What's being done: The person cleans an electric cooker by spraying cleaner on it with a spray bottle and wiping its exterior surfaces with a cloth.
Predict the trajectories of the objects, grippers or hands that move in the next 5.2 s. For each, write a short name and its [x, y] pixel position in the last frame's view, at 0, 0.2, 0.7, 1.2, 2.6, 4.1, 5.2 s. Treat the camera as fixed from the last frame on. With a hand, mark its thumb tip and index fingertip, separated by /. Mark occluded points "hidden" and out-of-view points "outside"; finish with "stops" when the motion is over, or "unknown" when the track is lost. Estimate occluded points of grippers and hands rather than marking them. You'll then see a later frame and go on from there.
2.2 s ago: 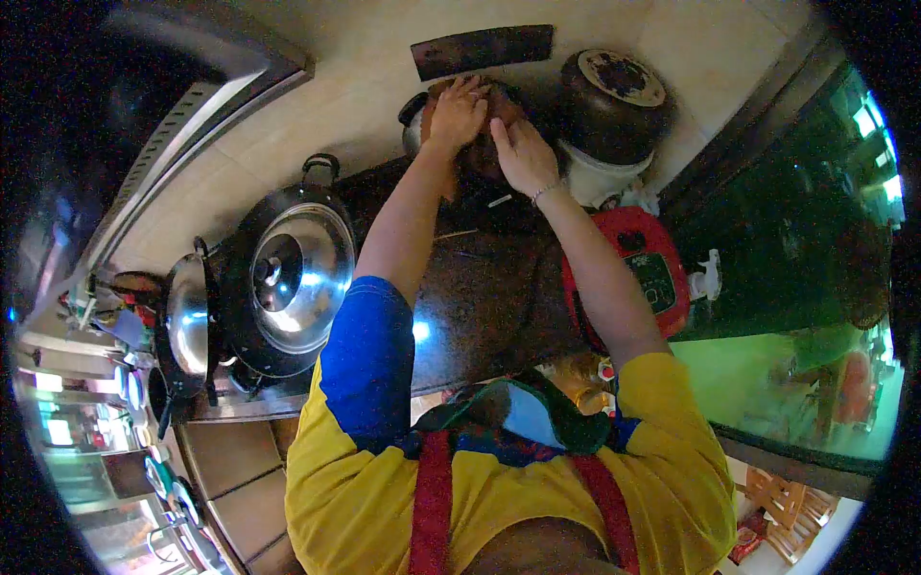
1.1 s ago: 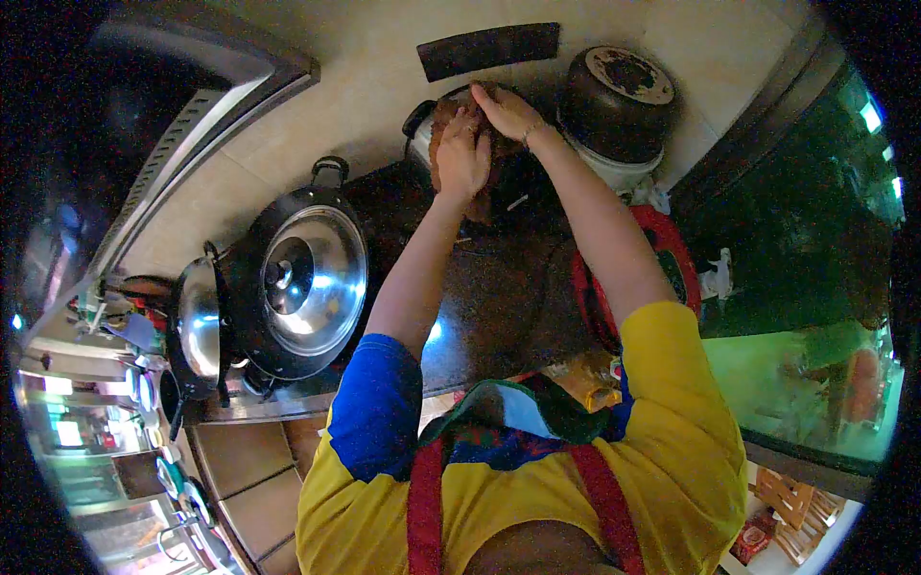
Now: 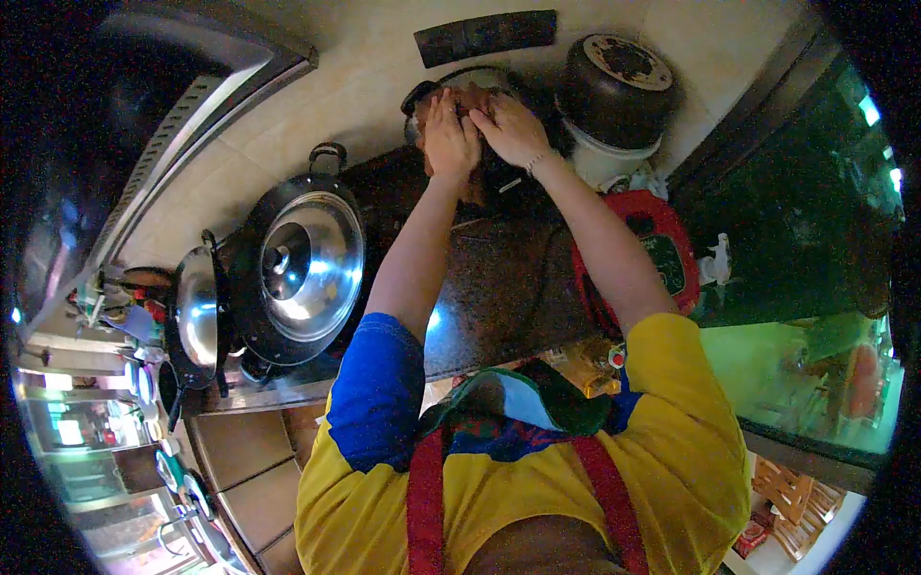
brown cleaning cloth: [469, 126] [472, 127] [473, 138] [473, 144] [489, 141] [496, 136] [483, 120]
left hand: [468, 115]/[448, 90] [469, 120]/[451, 94] [472, 134]/[457, 110] [456, 166]/[441, 144] [484, 118]/[470, 90] [489, 96]/[475, 74] [474, 114]/[450, 94]
right hand: [475, 111]/[484, 103] [484, 122]/[493, 104] [487, 130]/[488, 114] [479, 123]/[498, 104] [479, 110]/[500, 105] [503, 108]/[511, 110] [443, 78]/[464, 69]

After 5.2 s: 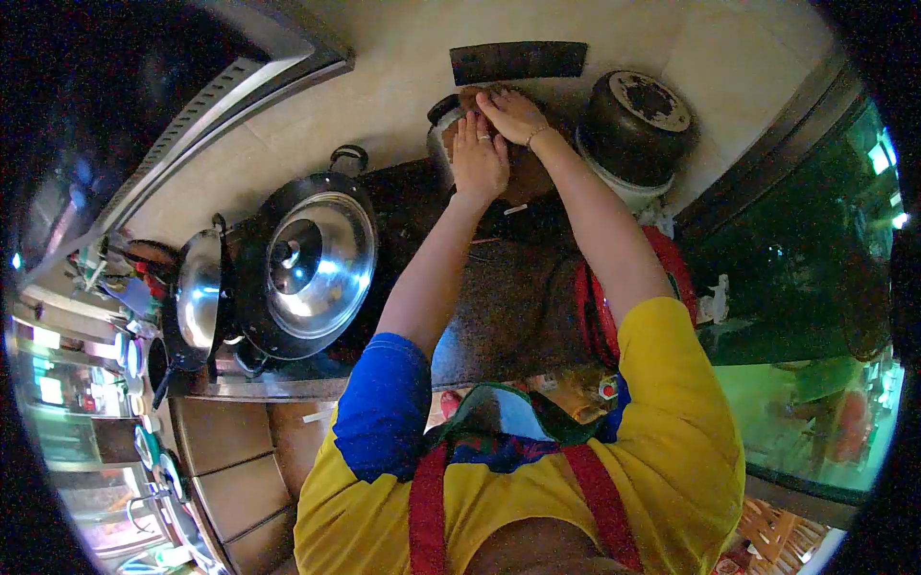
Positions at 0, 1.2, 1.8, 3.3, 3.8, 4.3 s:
left hand: [499, 137]/[478, 114] [498, 129]/[489, 108] [504, 151]/[488, 123] [488, 171]/[469, 152] [504, 157]/[474, 132] [501, 159]/[473, 138]
right hand: [473, 98]/[493, 91] [502, 127]/[525, 107] [505, 123]/[525, 108] [490, 146]/[522, 120] [496, 139]/[513, 114] [480, 117]/[501, 100]

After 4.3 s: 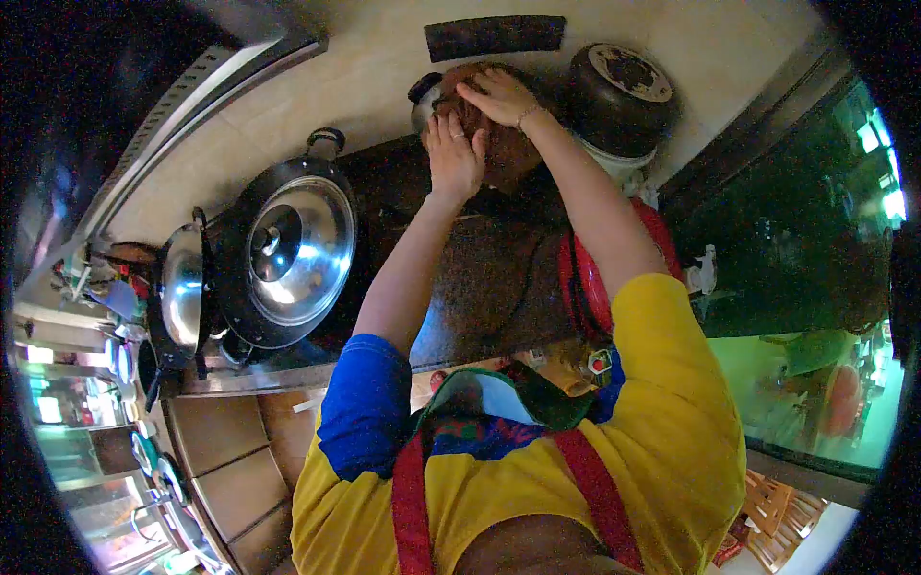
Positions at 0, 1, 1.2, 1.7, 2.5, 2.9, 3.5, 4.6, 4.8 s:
left hand: [479, 133]/[449, 113] [478, 134]/[454, 111] [478, 131]/[452, 110] [476, 140]/[460, 112] [500, 155]/[495, 123] [494, 143]/[488, 117] [497, 144]/[488, 118] [490, 111]/[453, 88] [486, 125]/[467, 105]
right hand: [456, 91]/[478, 74] [464, 129]/[502, 94] [461, 96]/[503, 75] [473, 143]/[499, 111] [486, 75]/[504, 81] [498, 122]/[508, 111] [471, 97]/[490, 89] [485, 90]/[500, 85] [462, 65]/[477, 57]

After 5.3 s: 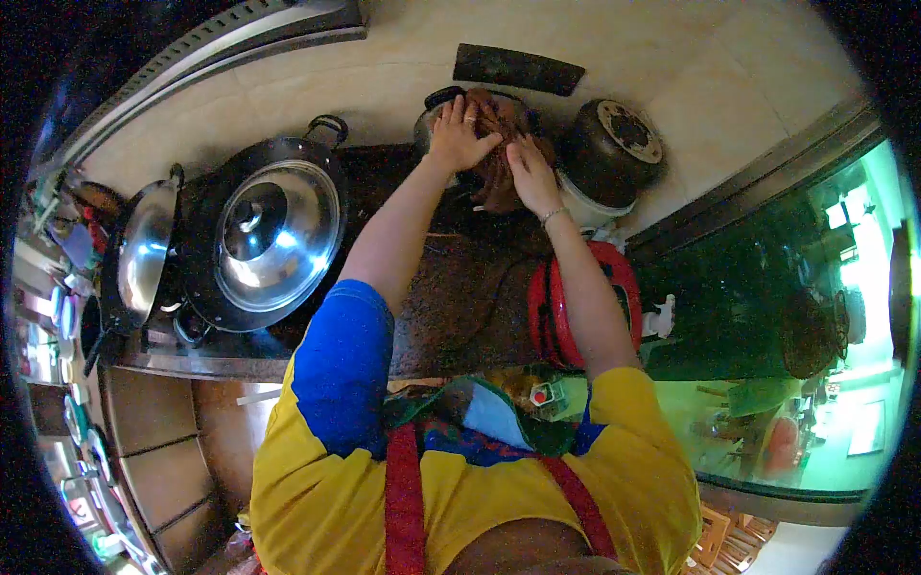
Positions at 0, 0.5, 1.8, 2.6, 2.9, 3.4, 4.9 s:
brown cleaning cloth: [498, 151] [488, 132] [487, 153] [555, 191] [540, 212] [486, 212] [480, 221]
stainless steel electric cooker with black trim: [481, 155] [481, 155] [481, 155] [478, 161] [466, 183] [481, 191] [477, 201]
left hand: [499, 134]/[468, 102] [484, 152]/[483, 123] [491, 159]/[484, 130] [452, 105]/[431, 93] [446, 141]/[422, 136] [435, 184]/[419, 183] [439, 232]/[417, 218]
right hand: [508, 142]/[514, 135] [487, 120]/[488, 110] [503, 161]/[517, 145] [603, 168]/[587, 155] [577, 169]/[558, 162] [458, 230]/[462, 199] [461, 165]/[462, 148]

